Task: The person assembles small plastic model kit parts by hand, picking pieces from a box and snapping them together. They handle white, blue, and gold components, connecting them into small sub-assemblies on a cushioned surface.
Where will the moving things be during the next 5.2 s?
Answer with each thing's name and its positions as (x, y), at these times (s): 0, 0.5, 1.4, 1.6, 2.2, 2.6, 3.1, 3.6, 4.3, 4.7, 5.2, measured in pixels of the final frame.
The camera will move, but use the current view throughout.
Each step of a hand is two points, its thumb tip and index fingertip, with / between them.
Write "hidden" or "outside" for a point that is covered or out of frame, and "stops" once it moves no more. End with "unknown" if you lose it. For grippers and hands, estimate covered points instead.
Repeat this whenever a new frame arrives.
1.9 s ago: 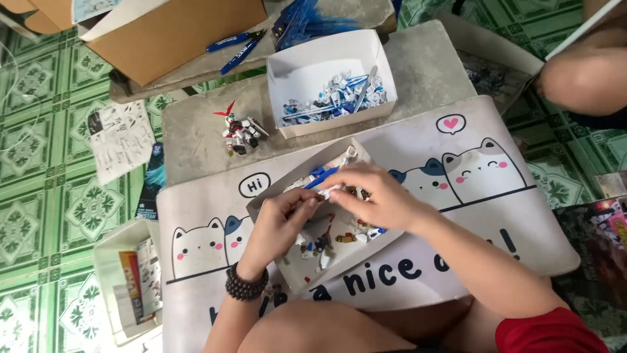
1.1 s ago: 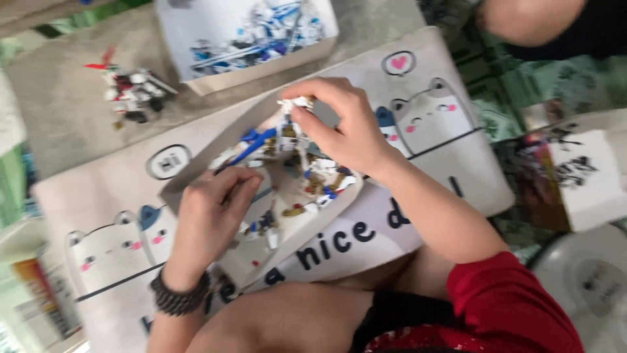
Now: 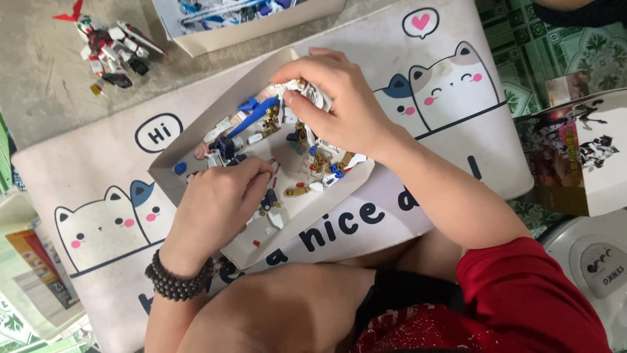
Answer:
white model part with gold joint: (288, 88) (288, 93) (282, 97) (281, 98) (280, 99) (280, 97) (280, 97) (282, 97) (280, 99) (278, 99) (272, 100)
dark navy blocky model part: (223, 148) (223, 148) (223, 148) (223, 148) (223, 148) (228, 153) (257, 182) (240, 165) (228, 163) stops
left hand: (262, 180)/(265, 176) (262, 180)/(271, 173) (233, 164)/(239, 167) (231, 172)/(225, 184) (221, 167)/(216, 167) (229, 162)/(228, 167) (213, 151)/(214, 157) (242, 168)/(233, 159) (200, 144)/(200, 141) (204, 146)/(200, 129) (206, 147)/(168, 105)
right hand: (288, 97)/(277, 86) (287, 103)/(274, 93) (283, 104)/(268, 92) (284, 105)/(268, 92) (283, 105)/(267, 95) (283, 105)/(267, 95) (283, 105)/(265, 98) (284, 106)/(263, 97) (283, 108)/(263, 100) (282, 108)/(261, 99) (282, 110)/(258, 98)

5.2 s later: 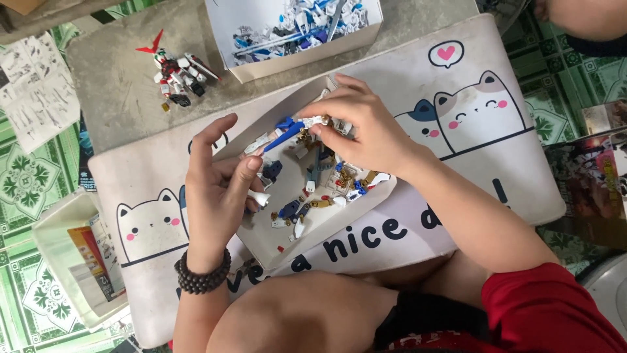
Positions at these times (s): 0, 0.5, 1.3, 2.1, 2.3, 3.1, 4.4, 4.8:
white model part with gold joint: (313, 122) (307, 153) (300, 163) (295, 170) stops
white armor shell piece: (259, 198) (278, 158) (264, 155) (274, 160) (276, 160) (288, 161) stops
left hand: (257, 157)/(231, 122) (267, 175)/(256, 134) (259, 165)/(267, 156) (272, 171)/(277, 162) (276, 172)/(277, 159) (293, 175)/(289, 160) (291, 171)/(287, 161) (296, 174)/(287, 160)
right hand: (321, 130)/(302, 119) (316, 162)/(298, 150) (305, 170)/(293, 157) (302, 174)/(290, 162) (300, 177)/(288, 163) (295, 172)/(291, 150) (295, 170)/(288, 147) (299, 166)/(286, 146)

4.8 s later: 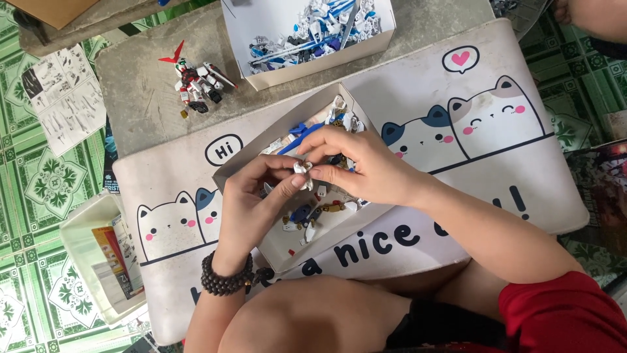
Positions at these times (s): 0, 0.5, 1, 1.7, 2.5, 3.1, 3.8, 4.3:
white model part with gold joint: (307, 174) (310, 175) (305, 165) (308, 176) (308, 180) (309, 177) (310, 179) (306, 189)
white armor shell piece: (300, 169) (301, 170) (282, 166) (294, 173) (299, 181) (300, 179) (301, 180) (300, 188)
left hand: (309, 181)/(300, 167) (311, 181)/(304, 166) (280, 171)/(279, 156) (297, 181)/(292, 167) (301, 184)/(301, 176) (306, 182)/(305, 168) (299, 181)/(308, 170) (298, 187)/(307, 178)
right hand: (312, 173)/(299, 153) (312, 170)/(301, 161) (317, 160)/(299, 153) (314, 185)/(307, 170) (317, 186)/(307, 190) (316, 176)/(303, 173) (315, 178)/(310, 181) (315, 185)/(320, 197)

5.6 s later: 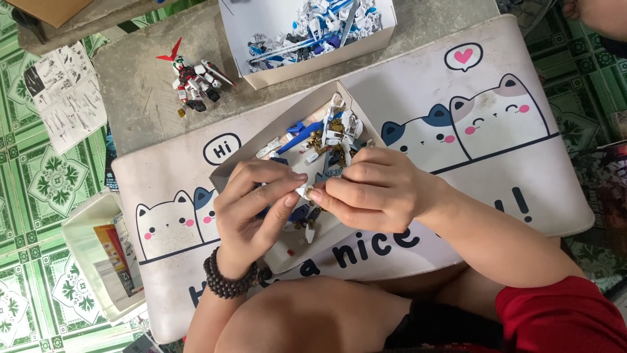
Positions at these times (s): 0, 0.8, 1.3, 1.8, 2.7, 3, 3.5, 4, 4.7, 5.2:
white model part with gold joint: (308, 191) (309, 197) (312, 201) (304, 202) (307, 206) (309, 206) (303, 183) (303, 173) (336, 101) (331, 106)
white armor shell piece: (303, 190) (306, 197) (310, 202) (302, 203) (307, 208) (309, 208) (303, 191) (302, 180) (332, 102) (328, 107)
left hand: (293, 190)/(304, 182) (298, 196)/(309, 188) (298, 202)/(311, 194) (290, 201)/(305, 191) (294, 195)/(305, 203) (295, 192)/(309, 202) (298, 200)/(293, 164) (299, 199)/(292, 179) (213, 235)/(228, 223) unknown
right hand: (312, 186)/(317, 200) (315, 189)/(318, 201) (315, 191)/(321, 206) (315, 193)/(309, 206) (307, 200)/(315, 199) (306, 196)/(313, 198) (314, 175)/(305, 164) (313, 171)/(289, 159) (340, 107)/(334, 91) (343, 101)/(346, 99)

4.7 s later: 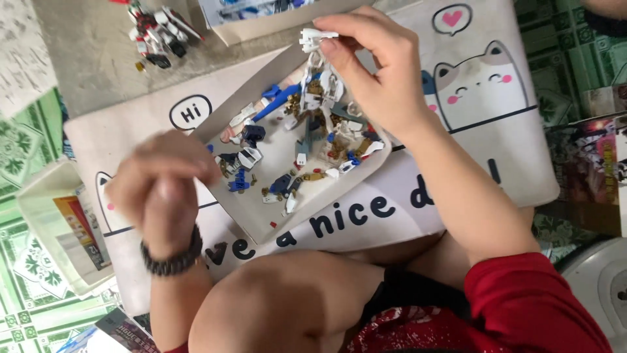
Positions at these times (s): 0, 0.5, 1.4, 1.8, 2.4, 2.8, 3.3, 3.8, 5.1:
white model part with gold joint: (317, 39) (312, 47) (304, 58) (305, 64) (340, 45) (339, 46) (337, 49) (339, 50) (316, 81)
white armor shell piece: (313, 40) (309, 48) (303, 59) (305, 65) (341, 45) (339, 47) (338, 49) (340, 51) (315, 82)
right hand: (322, 47)/(316, 25) (328, 44)/(330, 42) (317, 58)/(306, 48) (317, 65)/(305, 61) (350, 40)/(341, 35) (347, 40)/(340, 40) (344, 40)/(338, 45) (347, 43)/(340, 48) (329, 79)/(316, 73)

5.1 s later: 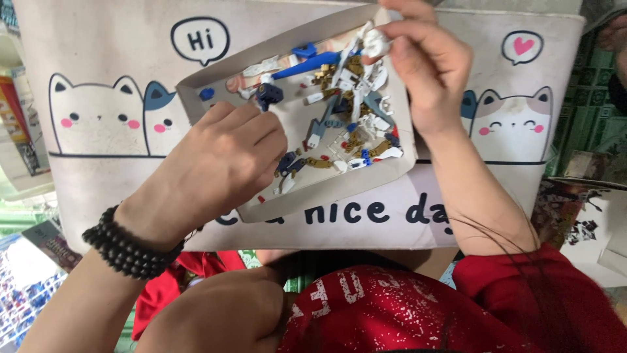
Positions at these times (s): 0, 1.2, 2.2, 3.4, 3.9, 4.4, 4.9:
white model part with gold joint: (375, 43) (257, 113) (358, 82) (372, 56) (355, 74) (349, 87) (375, 73)
white armor shell piece: (374, 44) (249, 117) (355, 82) (369, 58) (352, 76) (346, 88) (372, 75)
tiny gold peg: (256, 138) (256, 138) (256, 138) hidden (240, 150) (245, 154) (252, 159)
left hand: (269, 148)/(270, 148) (226, 138)/(201, 122) (218, 139)/(214, 142) (246, 155)/(250, 142) (240, 163)/(237, 147) (234, 155)/(238, 145) (241, 157)/(242, 159)
right hand: (393, 48)/(379, 33) (271, 120)/(254, 88) (379, 79)/(368, 71) (398, 58)/(369, 25) (385, 74)/(349, 54) (382, 89)/(350, 68) (401, 68)/(390, 61)

